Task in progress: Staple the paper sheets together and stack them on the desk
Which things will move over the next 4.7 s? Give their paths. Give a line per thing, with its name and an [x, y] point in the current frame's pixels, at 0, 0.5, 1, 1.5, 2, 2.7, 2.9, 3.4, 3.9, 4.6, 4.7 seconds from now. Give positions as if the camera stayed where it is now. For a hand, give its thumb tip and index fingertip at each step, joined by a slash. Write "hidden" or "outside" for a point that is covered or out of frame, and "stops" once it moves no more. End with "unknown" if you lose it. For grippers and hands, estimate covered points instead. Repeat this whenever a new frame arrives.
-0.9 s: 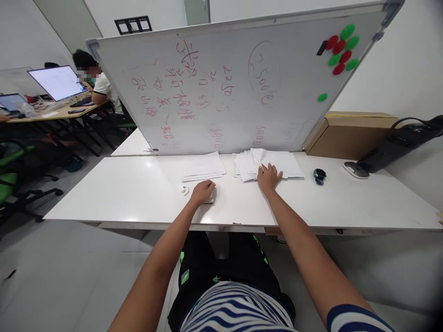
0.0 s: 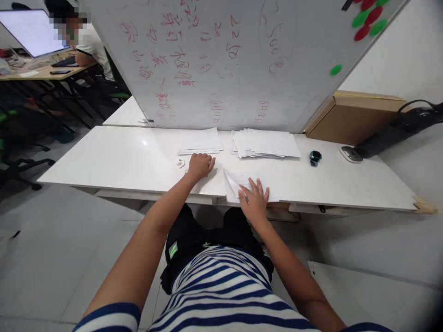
set of white printed sheets: [248, 186] [254, 197] [255, 200] [258, 200] [244, 188] [258, 202] [261, 210] [221, 174] [237, 195] [235, 208] [233, 211]
left hand: [214, 159]/[210, 164] [235, 211]/[241, 190] [244, 213]/[243, 192] [237, 202]/[245, 192] [225, 177]/[223, 180] [251, 218]/[255, 198] [254, 216]/[259, 211] [191, 181]/[195, 176] [246, 224]/[245, 197] [206, 207]/[202, 199] [206, 210]/[208, 207]
right hand: [241, 192]/[239, 186] [274, 205]/[278, 200] [270, 215]/[264, 215] [265, 214]/[266, 225] [268, 216]/[259, 214] [259, 216]/[257, 217] [256, 213]/[257, 220] [270, 205]/[264, 208] [258, 208]/[254, 201] [256, 212]/[252, 210] [255, 214]/[250, 213]

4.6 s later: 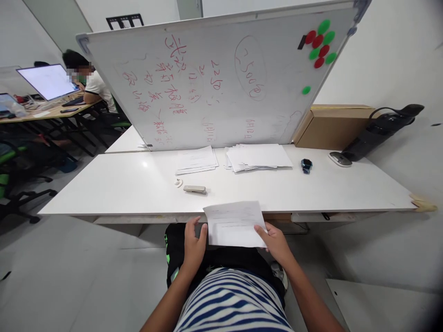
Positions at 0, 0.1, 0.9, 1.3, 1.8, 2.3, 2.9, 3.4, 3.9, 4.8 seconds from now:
set of white printed sheets: [235, 224] [233, 228] [235, 190] [235, 194] [236, 222] [224, 215] stops
left hand: [205, 225]/[201, 217] [206, 228]/[207, 225] [220, 191]/[225, 190] [219, 193]/[224, 191] [202, 202]/[200, 194] [197, 195]/[201, 184] [201, 174]/[203, 170] [212, 175]/[208, 169] [210, 173]/[208, 170] [204, 168]/[207, 172]
right hand: [256, 227]/[253, 225] [255, 228]/[251, 228] [241, 195]/[239, 193] [241, 198]/[239, 198] [250, 229]/[250, 229] [237, 222]/[238, 220] stops

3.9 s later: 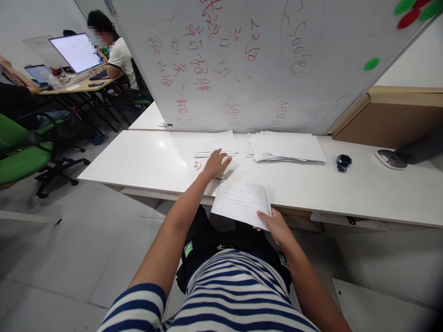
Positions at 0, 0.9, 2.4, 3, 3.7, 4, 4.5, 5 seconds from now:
set of white printed sheets: [241, 202] [241, 201] [242, 201] [244, 200] [259, 201] [275, 193] [261, 194] [254, 179]
left hand: [230, 158]/[227, 155] [224, 153]/[226, 157] [229, 162]/[227, 160] [229, 164]/[228, 159] [201, 149]/[207, 148] [212, 174]/[206, 163] [214, 177]/[214, 170] [215, 177]/[215, 172]
right hand: [256, 212]/[256, 208] [256, 211]/[255, 208] [257, 210]/[257, 208] [257, 211]/[256, 209] [276, 211]/[275, 205] [292, 204]/[293, 198] [280, 205]/[281, 197] [270, 189]/[272, 184]

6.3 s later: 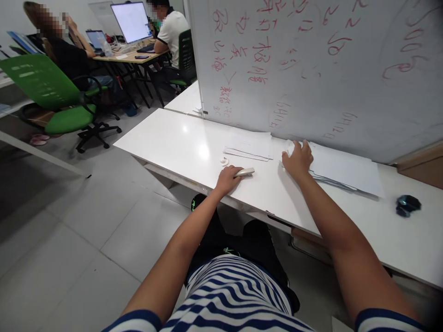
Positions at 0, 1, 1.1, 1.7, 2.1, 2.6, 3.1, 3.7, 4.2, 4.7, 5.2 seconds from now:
set of white printed sheets: [336, 166] [330, 160] [332, 156] [294, 189] [301, 189] [300, 190] [281, 195] [291, 205] [285, 206] [324, 204] [284, 207]
left hand: [242, 177]/[244, 170] [242, 177]/[244, 171] [241, 175]/[242, 169] [264, 190]/[264, 182] [270, 188]/[271, 183] [271, 191]/[271, 188] [263, 191]/[266, 189] [261, 193]/[262, 195] [266, 199]/[247, 199] [270, 200]/[263, 181] [264, 193]/[264, 193]
right hand: [284, 153]/[294, 142] [332, 168]/[330, 168] [337, 168]/[333, 167] [333, 212]/[313, 194] [328, 210]/[323, 199] [307, 203]/[307, 198] [292, 208]/[289, 203] [313, 215]/[312, 212] [314, 217]/[308, 210] [342, 227]/[335, 217] [292, 229]/[309, 214]

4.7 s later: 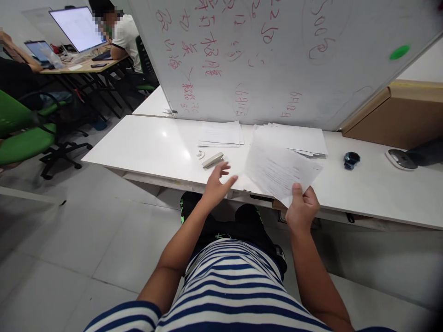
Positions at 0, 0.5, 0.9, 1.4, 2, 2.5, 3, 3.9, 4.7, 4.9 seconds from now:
beige stapler: [213, 160] [213, 160] [213, 160] [213, 160] [218, 165] [217, 166] [219, 165] [220, 164] [224, 164] [224, 162]
set of white printed sheets: [282, 171] [252, 181] [248, 200] [263, 202] [251, 197] [247, 192] [246, 195] [246, 193] stops
left hand: [238, 177]/[231, 163] [233, 173]/[235, 174] [233, 183]/[234, 187] [235, 167]/[235, 162] [224, 158]/[222, 166] [224, 158]/[219, 167] [231, 152]/[226, 161] [238, 157]/[234, 159] [239, 159]/[235, 159] [238, 155]/[236, 158]
right hand: [296, 185]/[293, 179] [262, 198]/[272, 182] [274, 204]/[279, 200] [281, 209]/[279, 208] [272, 201]/[267, 199] [265, 195]/[262, 194] [264, 195]/[261, 193] [265, 193]/[261, 192] stops

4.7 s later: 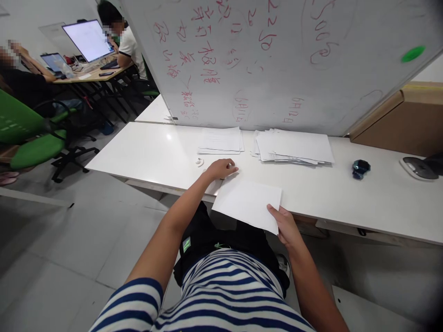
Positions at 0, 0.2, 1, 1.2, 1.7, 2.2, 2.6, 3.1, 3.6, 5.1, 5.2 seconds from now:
beige stapler: [222, 174] [222, 173] [214, 173] [214, 174] [215, 177] [209, 176] [208, 176] [216, 177] stops
set of white printed sheets: [248, 203] [248, 203] [248, 200] [247, 201] [259, 211] [265, 227] [253, 216] [227, 141] [216, 135] [218, 142] [218, 142]
left hand: [238, 169]/[234, 168] [237, 165]/[235, 167] [237, 170]/[236, 166] [237, 170]/[235, 164] [217, 159]/[221, 158] [209, 168]/[212, 171] [206, 166]/[210, 170] [206, 165]/[209, 169] [205, 164]/[208, 170] [205, 166]/[206, 173] [205, 166]/[206, 173]
right hand: [267, 205]/[265, 202] [267, 205]/[265, 202] [266, 203]/[265, 202] [266, 204]/[265, 202] [282, 209]/[280, 205] [301, 226]/[296, 217] [285, 216]/[281, 208] [252, 141]/[254, 146] [234, 130]/[235, 134] [275, 153]/[281, 155] [277, 151]/[280, 155]

